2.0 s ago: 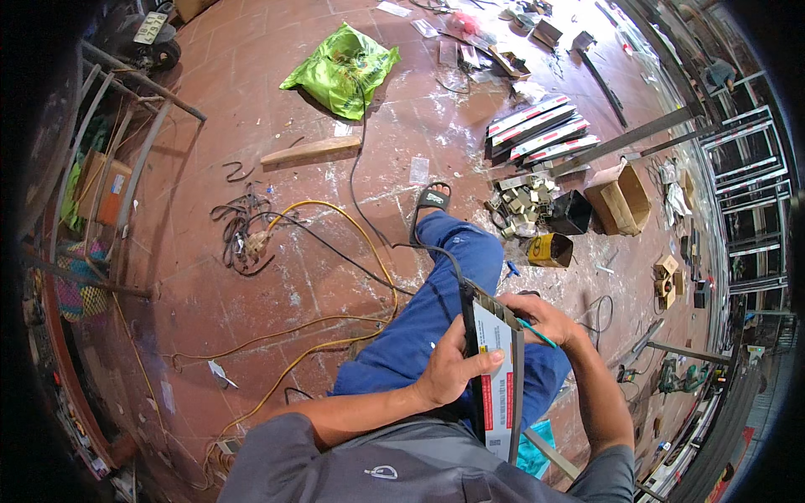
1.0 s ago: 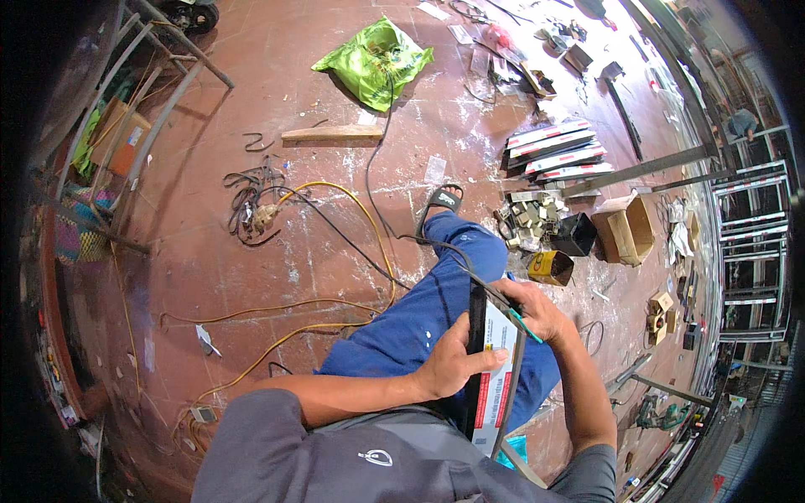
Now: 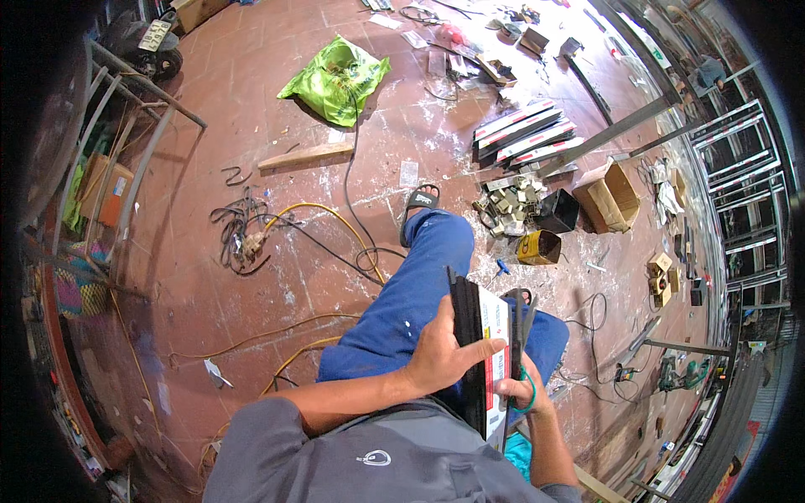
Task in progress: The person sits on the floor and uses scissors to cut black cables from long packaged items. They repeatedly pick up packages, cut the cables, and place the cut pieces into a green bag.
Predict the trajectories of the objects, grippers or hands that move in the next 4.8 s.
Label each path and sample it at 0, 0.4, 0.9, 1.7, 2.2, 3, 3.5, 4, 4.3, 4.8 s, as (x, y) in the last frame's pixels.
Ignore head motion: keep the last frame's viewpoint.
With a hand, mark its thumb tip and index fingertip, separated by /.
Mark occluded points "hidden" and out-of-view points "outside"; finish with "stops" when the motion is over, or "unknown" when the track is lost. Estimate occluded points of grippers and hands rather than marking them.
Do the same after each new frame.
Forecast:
scissors with teal handles: (518, 352) (510, 355) (529, 341) (408, 125) (462, 121) (495, 129) (368, 78) (375, 80) (381, 78) (374, 73)
black aluminium profile with white label film: (484, 362) (479, 363) (499, 365) (451, 135) (486, 114) (499, 112) hidden hidden hidden hidden
left hand: (491, 333)/(478, 299) (448, 277)/(450, 260) (450, 264)/(447, 259) (365, 140)/(372, 147) (424, 151)/(425, 162) (343, 93)/(338, 92) (331, 96)/(332, 94) (333, 89)/(335, 88) (332, 95)/(332, 98) (340, 98)/(344, 101)
right hand: (503, 383)/(495, 344) (496, 379)/(489, 347) (515, 369)/(512, 343) (415, 132)/(405, 119) (471, 119)/(462, 118) (503, 132)/(497, 125) (362, 77)/(367, 85) (366, 81)/(371, 88) (374, 77)/(377, 84) (364, 71)/(367, 79)

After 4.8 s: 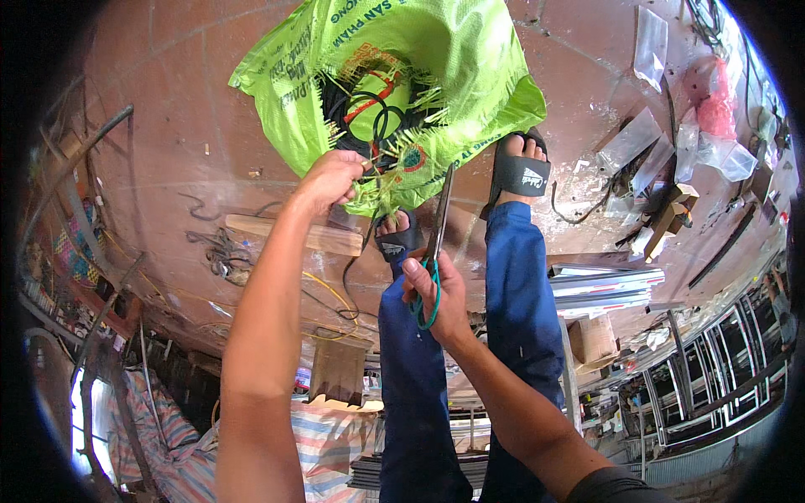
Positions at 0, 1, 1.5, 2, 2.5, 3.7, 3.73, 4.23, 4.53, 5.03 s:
scissors with teal handles: (434, 254) (432, 251) (440, 252) (445, 249) (457, 244) (466, 233) (466, 232) (494, 267) (499, 233) hidden
red plastic string: (372, 101) (368, 113) (368, 132) (361, 159) hidden hidden hidden (133, 135) stops
left hand: (359, 175)/(368, 175) (371, 175)/(371, 171) (367, 148)/(358, 145) (359, 142)/(365, 148) (36, 229)/(53, 176) unknown
right hand: (407, 262)/(409, 262) (412, 254)/(410, 260) (419, 252)/(416, 260) (424, 249)/(420, 265) (440, 239)/(431, 255) (453, 227)/(444, 253) (452, 228)/(444, 254) (452, 251)/(451, 243) (479, 232)/(461, 222) (440, 282)/(443, 238)

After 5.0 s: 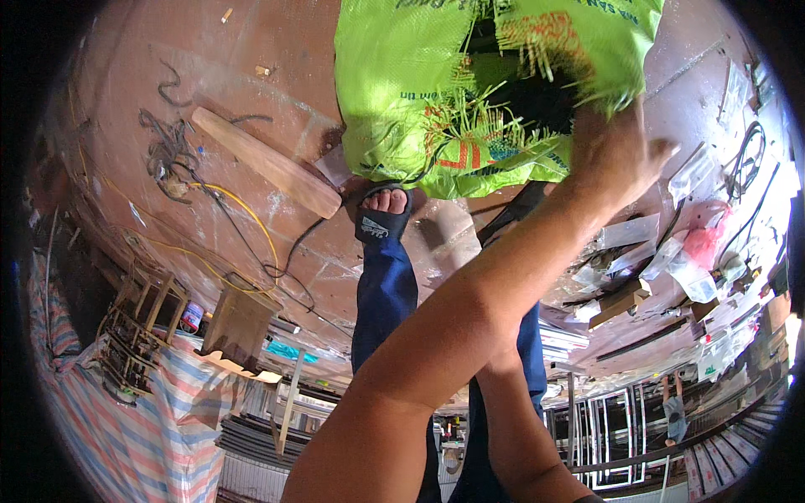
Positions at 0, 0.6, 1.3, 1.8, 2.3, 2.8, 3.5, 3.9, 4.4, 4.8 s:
scissors with teal handles: hidden hidden (516, 263) (521, 269) (502, 259) (437, 289) (599, 315) (222, 352) (232, 371) (249, 394)
green woven sack: (491, 82) (478, 86) (488, 65) stops
left hand: (665, 147)/(630, 73) (645, 55)/(633, 83) (540, 45)/(533, 46) (530, 89)/(527, 92) unknown
right hand: (456, 297)/(479, 252) (517, 284)/(503, 255) (515, 255)/(487, 260) (524, 258)/(499, 260) (502, 246)/(481, 248) (419, 276)/(414, 282) (578, 312)/(590, 327) (245, 352)/(249, 357) (244, 378)/(237, 368) (253, 394)/(249, 390)

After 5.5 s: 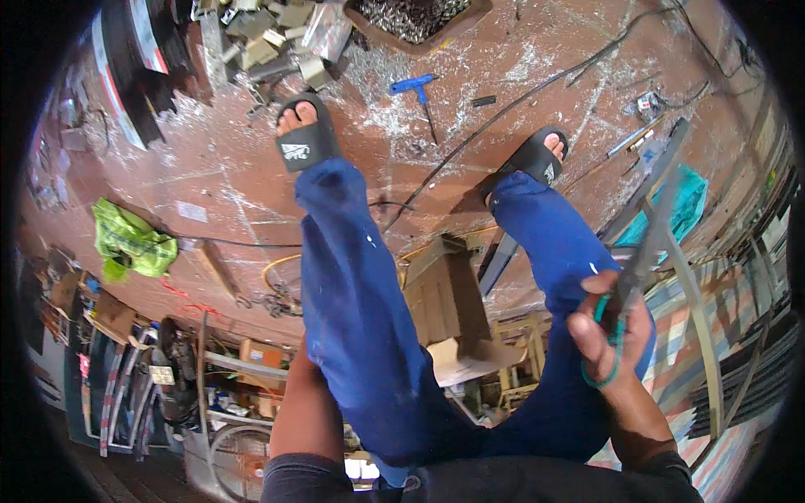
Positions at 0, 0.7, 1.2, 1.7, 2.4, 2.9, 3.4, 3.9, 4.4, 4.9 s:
scissors with teal handles: (625, 296) (585, 332) (429, 405) (413, 499) (448, 501) (442, 497) (442, 495) (445, 486) (447, 478) (500, 228)
long black rubber seal strip: (245, 243) (226, 305) (242, 411) (278, 441) (300, 439) (297, 435) (296, 433) (295, 427) (285, 419) (251, 339)
left hand: (343, 188)/(339, 187) (253, 331)/(264, 324) (326, 468)/(328, 459) (370, 495)/(369, 489) (406, 487)/(399, 484) (402, 483)/(397, 478) (404, 480)/(400, 475) (404, 474)/(401, 468) (400, 466)/(394, 458) (322, 392)/(323, 384)
right hand: (568, 321)/(588, 281) (542, 311)/(571, 286) (418, 395)/(423, 368) (431, 501)/(405, 460) outside/(443, 456) (453, 499)/(443, 454) (452, 494)/(446, 454) (453, 487)/(454, 445) (449, 474)/(459, 441) (468, 236)/(498, 202)

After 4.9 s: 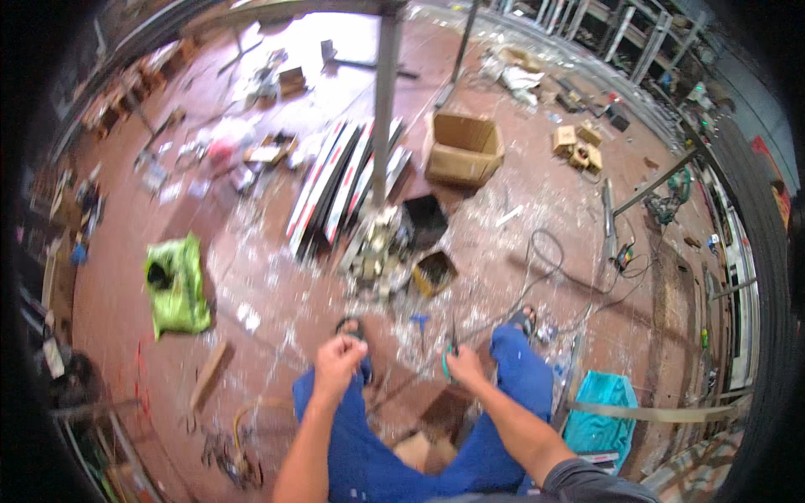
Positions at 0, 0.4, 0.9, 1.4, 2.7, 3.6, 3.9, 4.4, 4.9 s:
scissors with teal handles: (453, 345) (445, 273) (435, 268) stops
black aluminium profile with white label film: hidden hidden (597, 454) (597, 454) (586, 427) hidden hidden (526, 499) outside
long black rubber seal strip: (296, 352) (308, 316) (400, 342) (385, 363) (395, 372) (313, 404) (305, 423) (308, 440) (234, 389)
left hand: (363, 349)/(362, 352) (434, 338)/(436, 340) (405, 322)/(404, 324) (396, 343)/(391, 350) (402, 354)/(398, 359) (478, 420)/(469, 413) (526, 442)/(532, 407) (470, 379)/(469, 362) (183, 352)/(187, 350)
right hand: (438, 352)/(452, 353) (436, 285)/(451, 279) (540, 347)/(537, 345) (512, 488)/(505, 492) (564, 438)/(557, 440) outside (644, 498)/(620, 497) (496, 465)/(547, 437) (520, 437)/(530, 387)

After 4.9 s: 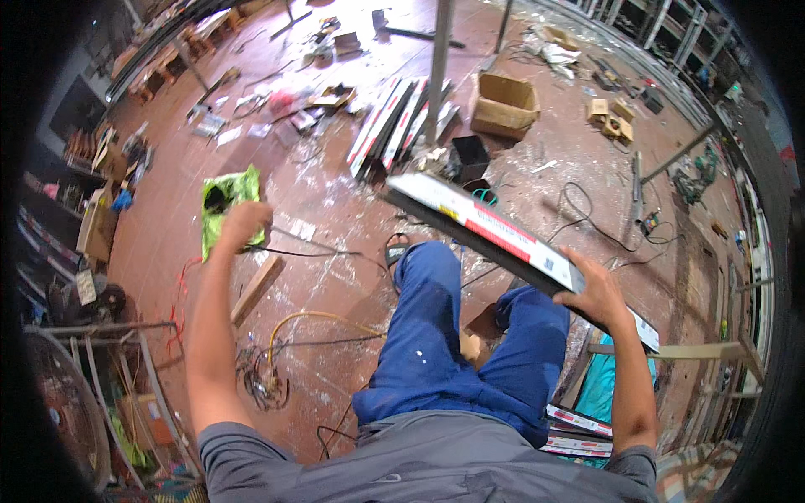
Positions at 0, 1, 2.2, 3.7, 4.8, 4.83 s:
black aluminium profile with white label film: (522, 251) (480, 284) (497, 280) (505, 286) (480, 303) (479, 303)
long black rubber seal strip: (308, 254) (350, 285) (354, 287) (350, 288) (336, 304) (336, 304)
left hand: (272, 212)/(273, 216) (368, 270)/(366, 276) (367, 276)/(359, 281) (364, 278)/(356, 280) (404, 274)/(393, 291) (404, 274)/(393, 291)
right hand: (560, 303)/(568, 248) (537, 326)/(538, 281) (534, 327)/(536, 283) (534, 327)/(537, 284) (412, 301)/(415, 301) (412, 301)/(415, 301)

